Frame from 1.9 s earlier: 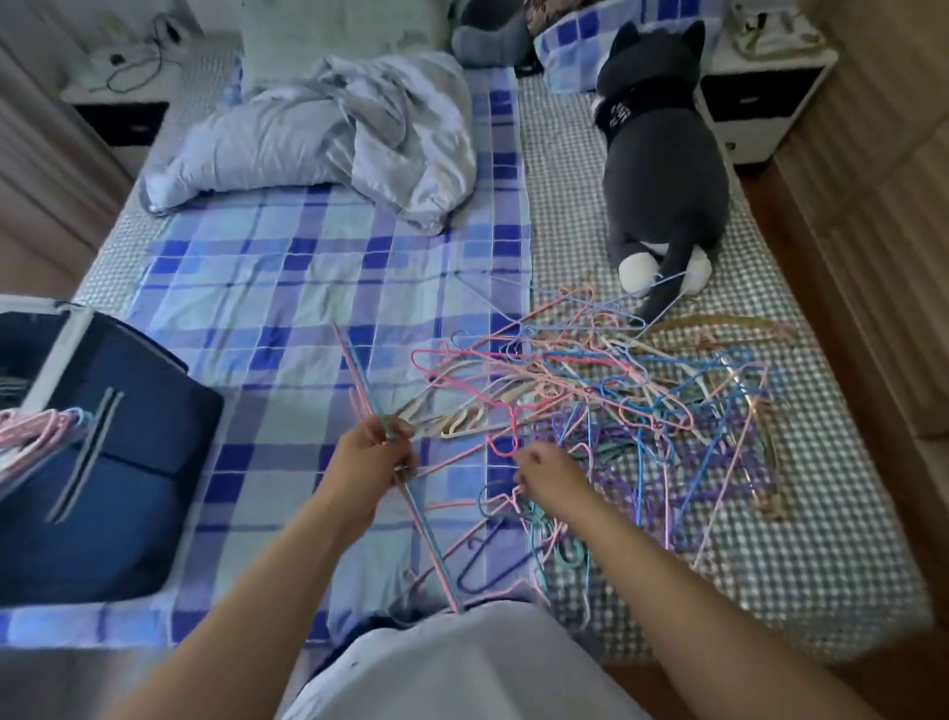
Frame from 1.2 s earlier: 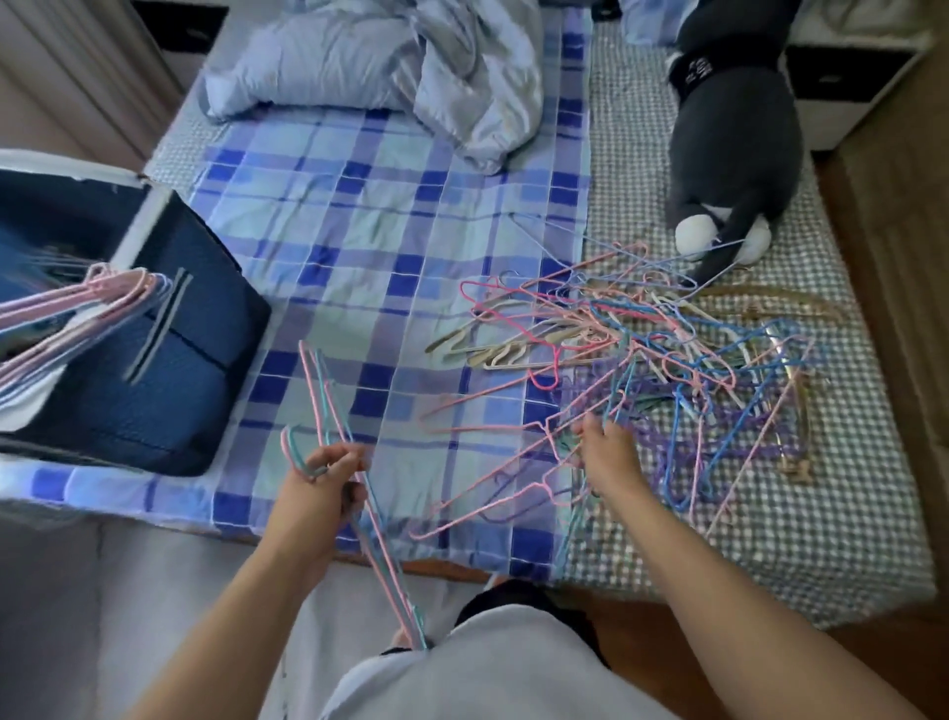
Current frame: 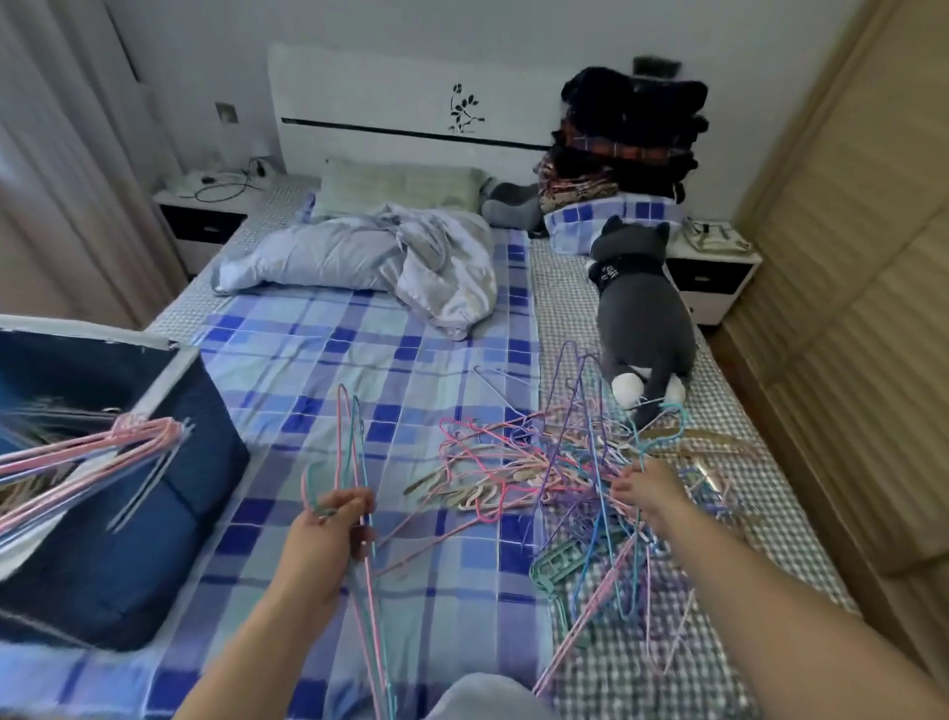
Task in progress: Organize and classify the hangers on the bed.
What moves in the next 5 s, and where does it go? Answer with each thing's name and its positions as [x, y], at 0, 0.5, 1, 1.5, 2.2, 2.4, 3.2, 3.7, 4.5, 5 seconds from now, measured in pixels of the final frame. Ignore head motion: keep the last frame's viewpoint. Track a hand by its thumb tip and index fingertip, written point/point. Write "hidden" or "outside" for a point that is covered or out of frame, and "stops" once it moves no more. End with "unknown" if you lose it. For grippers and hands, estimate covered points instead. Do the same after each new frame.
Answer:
bunch of pink and teal hangers: [359, 542] [431, 479] [437, 464] [450, 472] [466, 476] [445, 504] [413, 516] [449, 476] [486, 490] [500, 495]
light blue hanger: [638, 453] [638, 371] [655, 439] [667, 443] [473, 471] [457, 494] [424, 509] [457, 471] hidden hidden
pink hanger: [587, 609] [588, 522] [594, 543] [597, 547] [604, 541] [604, 541] [572, 540] [519, 443] [516, 463] hidden
left hand: [358, 510]/[373, 501] [429, 442]/[440, 434] [440, 433]/[449, 428] [455, 443]/[464, 440] [469, 433]/[482, 421] [432, 459]/[438, 454] [415, 517]/[416, 479] [437, 434]/[458, 440] [496, 491]/[492, 473] [509, 510]/[516, 508]
right hand: [632, 484]/[624, 485] [631, 375]/[619, 380] [665, 452]/[656, 454] [677, 450]/[666, 447] [469, 467]/[460, 462] [531, 545]/[531, 555] [552, 535]/[543, 534] [505, 431]/[487, 432] [580, 516]/[576, 537] [645, 617]/[652, 589]

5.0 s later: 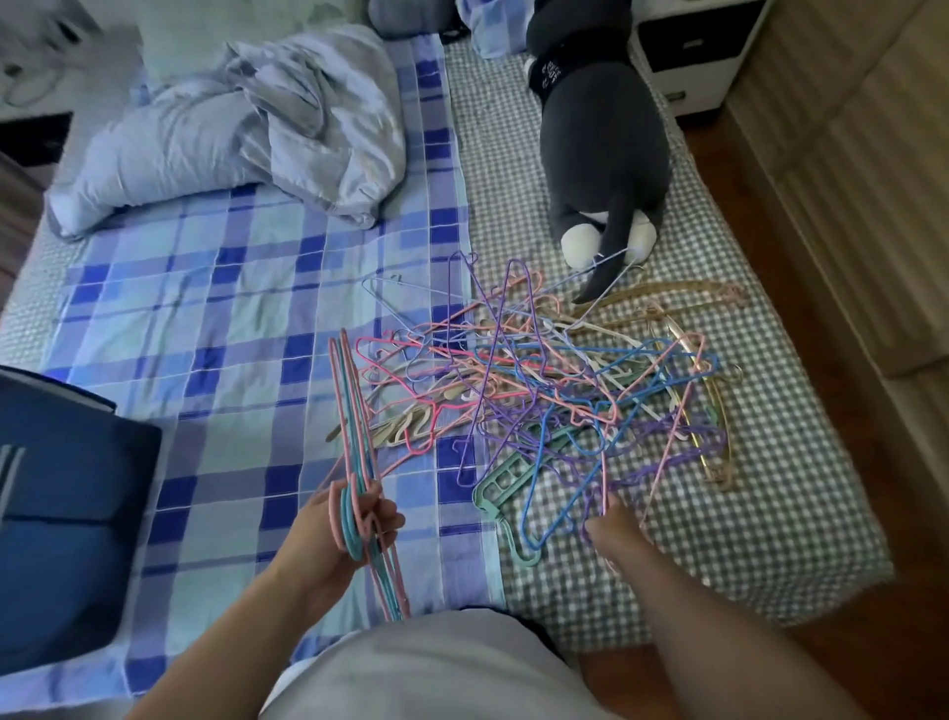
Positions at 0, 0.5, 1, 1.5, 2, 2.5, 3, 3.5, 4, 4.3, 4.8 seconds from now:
bunch of pink and teal hangers: [363, 482] [338, 483] [281, 459] [272, 457] [269, 455] [266, 463] [271, 462] [248, 471] [226, 478] [231, 476] [188, 462]
pale pink hanger: [655, 438] [658, 428] [545, 389] [541, 396] [501, 280] [536, 343] [521, 352] [465, 402] [415, 423] [432, 425] [323, 389]
pale pink hanger: [556, 389] [556, 389] [540, 349] [522, 304] [500, 251] [529, 319] [512, 324] [477, 324] [490, 363] [507, 374] [445, 368]
left hand: [379, 498]/[387, 493] [356, 491]/[366, 491] [302, 446]/[296, 444] [290, 440]/[282, 441] [284, 438]/[273, 438] [280, 441]/[277, 445] [286, 445]/[284, 448] [264, 449]/[254, 456] [242, 464]/[227, 460] [250, 461]/[235, 461] [184, 422]/[177, 418]
right hand: [595, 530]/[607, 491] [615, 498]/[614, 489] [570, 519]/[570, 478] [558, 498]/[564, 499] [585, 454]/[590, 428] [620, 486]/[622, 467] [630, 480]/[624, 499] [500, 505]/[509, 491] [468, 488]/[443, 492] [491, 498]/[469, 503] [393, 449]/[376, 469]

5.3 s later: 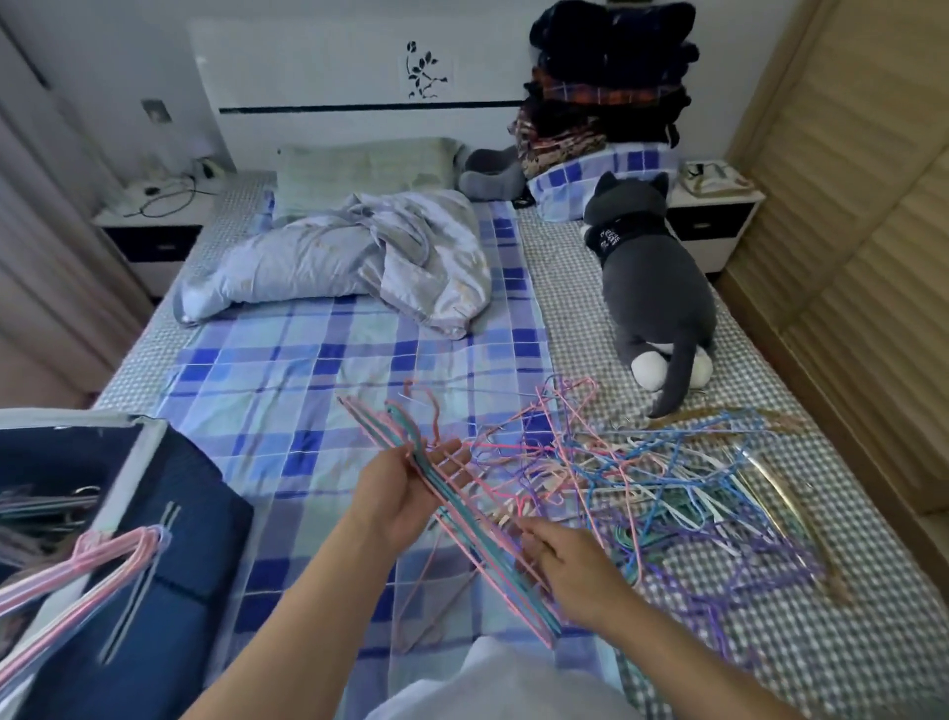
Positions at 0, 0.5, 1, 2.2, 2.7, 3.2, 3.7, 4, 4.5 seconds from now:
bunch of pink and teal hangers: [442, 505] [515, 573] [477, 620] [483, 591] [478, 581] [442, 600] [380, 577] [285, 555] [375, 606]
pale pink hanger: [460, 497] [527, 564] hidden hidden hidden hidden hidden hidden hidden
pale pink hanger: [581, 475] [581, 475] [601, 464] [699, 422] [546, 509] [494, 490] [512, 430] [465, 443] [416, 573]
left hand: [426, 452]/[448, 450] [488, 524]/[511, 519] [460, 570]/[458, 569] [479, 540]/[476, 536] [471, 542]/[479, 527] [432, 555]/[449, 549] [371, 521]/[389, 515] [313, 515]/[327, 517] [397, 589]/[406, 571]
right hand: [524, 539]/[503, 540] [648, 560]/[642, 570] [633, 519]/[620, 527] [689, 571]/[669, 568] [674, 582]/[654, 581] [643, 539]/[627, 549] [601, 426]/[588, 440] [570, 353]/[577, 370] [484, 432]/[460, 433]

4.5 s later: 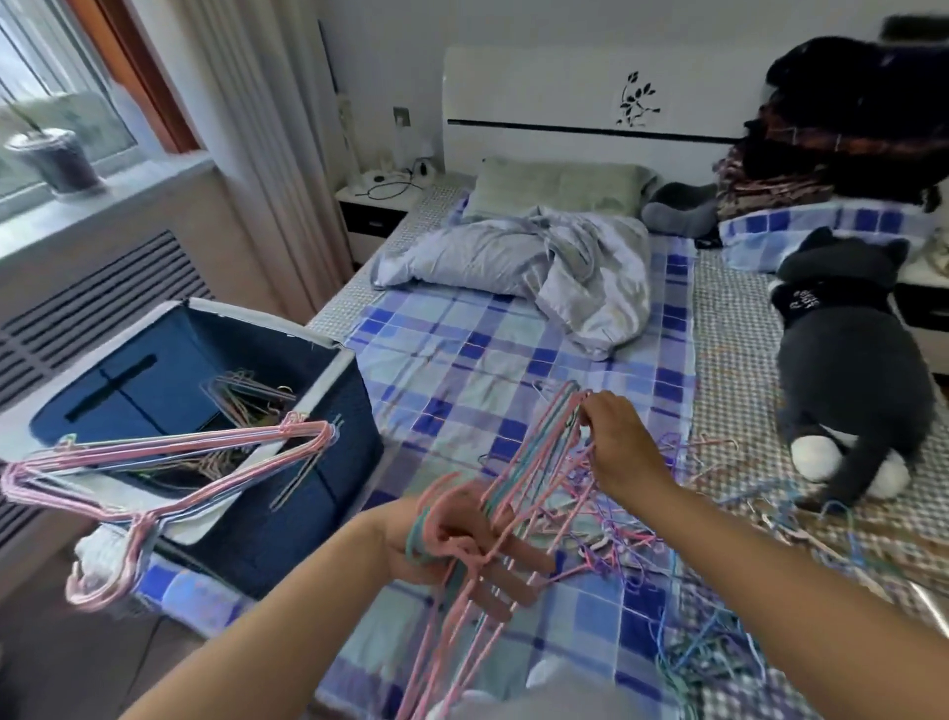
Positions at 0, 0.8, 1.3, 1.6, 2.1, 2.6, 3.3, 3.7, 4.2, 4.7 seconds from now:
bunch of pink and teal hangers: [482, 542] [346, 639] [349, 576] [402, 523] [394, 482] [475, 461] [548, 501] [544, 517] [467, 546] [384, 558]
salmon pink hanger: [546, 566] [546, 566] [562, 556] [563, 508] [595, 427] [521, 437] hidden hidden hidden hidden
hot pink hanger: [624, 505] [624, 505] [624, 505] [624, 505] [624, 505] [624, 505] [624, 505] [624, 505] [624, 505] [579, 513]
left hand: [506, 533]/[512, 528] [369, 624]/[372, 640] [369, 560]/[362, 580] [421, 497]/[410, 514] [403, 427]/[398, 435] [468, 379]/[490, 375] [498, 427]/[493, 412] [541, 446]/[552, 436] [464, 494]/[470, 512] [371, 485]/[391, 509]
right hand: [612, 441]/[590, 432] [511, 612]/[507, 602] [541, 584]/[535, 567] [587, 551]/[581, 535] [578, 498]/[561, 472] [550, 494]/[532, 473] [538, 540]/[539, 538] [531, 563]/[535, 561] [609, 614]/[601, 603] [581, 548]/[565, 530]

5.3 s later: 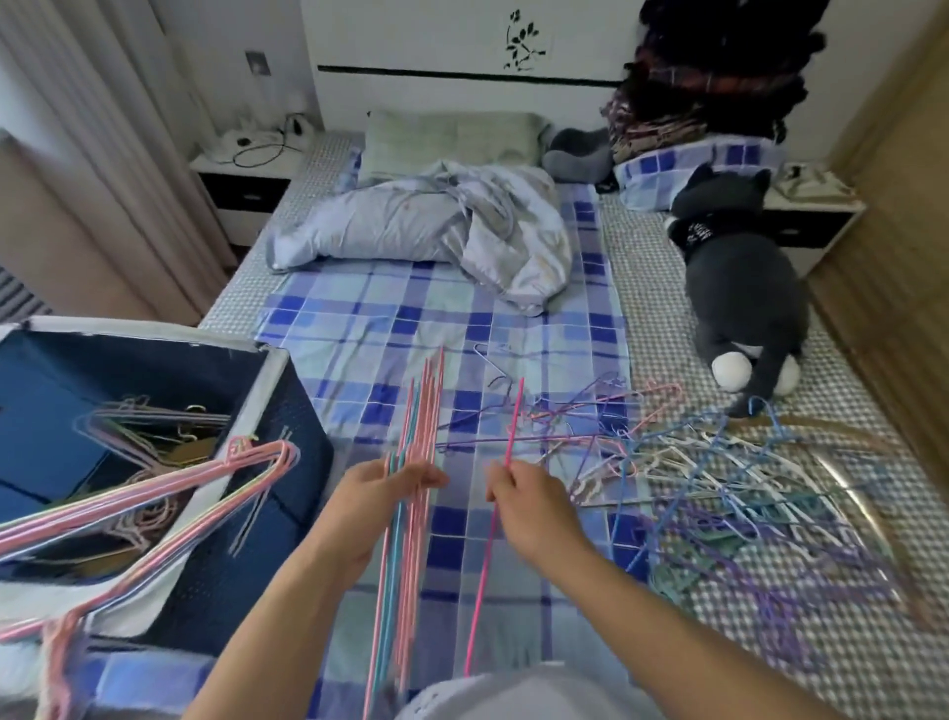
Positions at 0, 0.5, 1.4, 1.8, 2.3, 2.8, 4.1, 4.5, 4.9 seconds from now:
bunch of pink and teal hangers: [406, 520] [535, 539] [617, 586] [622, 576] [641, 546] [656, 549] [670, 585] [674, 601] [674, 579]
hot pink hanger: [495, 520] [555, 530] [626, 559] [625, 560] [633, 537] [652, 543] [659, 561] [666, 575] [648, 557]
pale lavender hanger: [697, 482] [697, 482] [697, 482] [766, 489] [808, 427] [780, 448] [773, 636] [814, 623] [837, 597]
bright blue hanger: [764, 453] [764, 453] [764, 453] [764, 453] [900, 525] [918, 525] [932, 533] stops
left hand: [426, 463]/[444, 475] [539, 500]/[548, 518] [602, 564]/[600, 575] [626, 541]/[590, 562] [633, 516]/[632, 529] [649, 524]/[656, 550] [661, 557]/[661, 561] [662, 579]/[666, 582] [657, 510]/[659, 518]
right hand: [490, 463]/[488, 503] [538, 513]/[557, 528] [747, 522]/[735, 525] [834, 572]/[810, 554] [872, 544]/[857, 549] [872, 552]/[857, 541] [893, 648]/[878, 640] [926, 628]/[932, 638] [892, 534]/[886, 550]

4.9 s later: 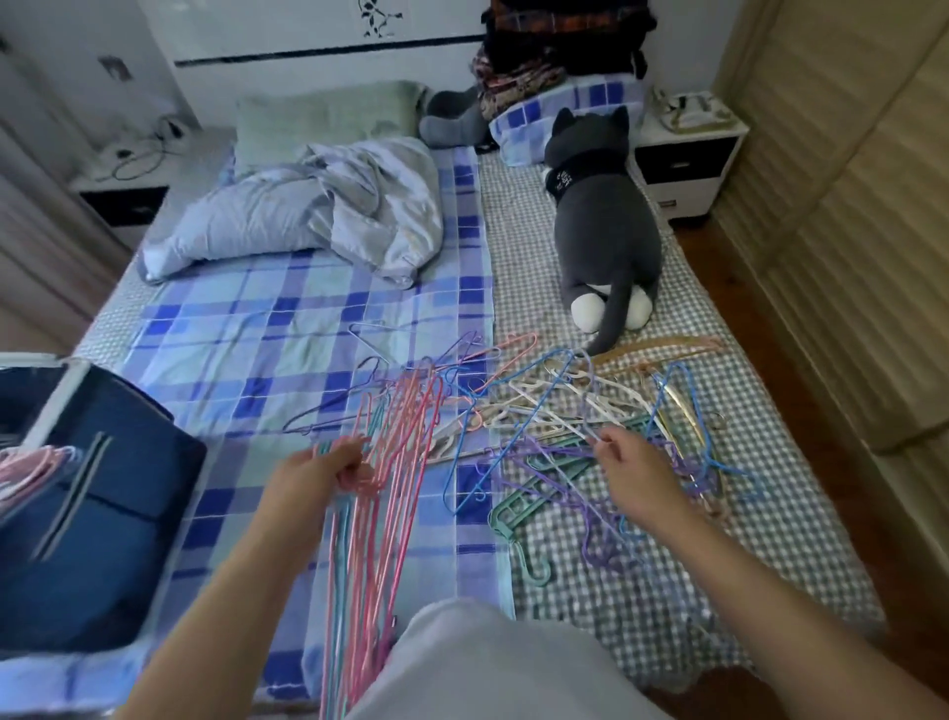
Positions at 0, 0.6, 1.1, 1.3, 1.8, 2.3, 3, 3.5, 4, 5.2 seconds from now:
bunch of pink and teal hangers: [374, 512] [444, 441] [498, 470] [472, 453] [398, 465] [357, 447] [254, 522] [137, 567] [196, 542] [256, 512]
pale lavender hanger: [608, 505] [463, 448] [494, 420] hidden hidden hidden hidden hidden hidden hidden
bright blue hanger: [685, 430] [685, 430] [685, 430] [685, 430] [686, 407] [495, 360] [307, 518] [235, 591] [264, 558] [291, 502]
left hand: [357, 453]/[367, 460] [424, 356]/[442, 365] [450, 427]/[466, 426] [426, 416]/[427, 420] [351, 420]/[366, 422] [305, 396]/[318, 396] [231, 429]/[260, 439] [168, 518]/[208, 538] [211, 478]/[211, 505] [259, 463]/[267, 491]
right hand: [595, 440]/[594, 455] [471, 465]/[454, 408] [561, 455]/[560, 476] [643, 512]/[659, 537] [654, 488]/[651, 482] [631, 385]/[615, 372] [424, 390]/[408, 401] [398, 488]/[358, 485] [368, 447]/[353, 455] [407, 439]/[390, 433]

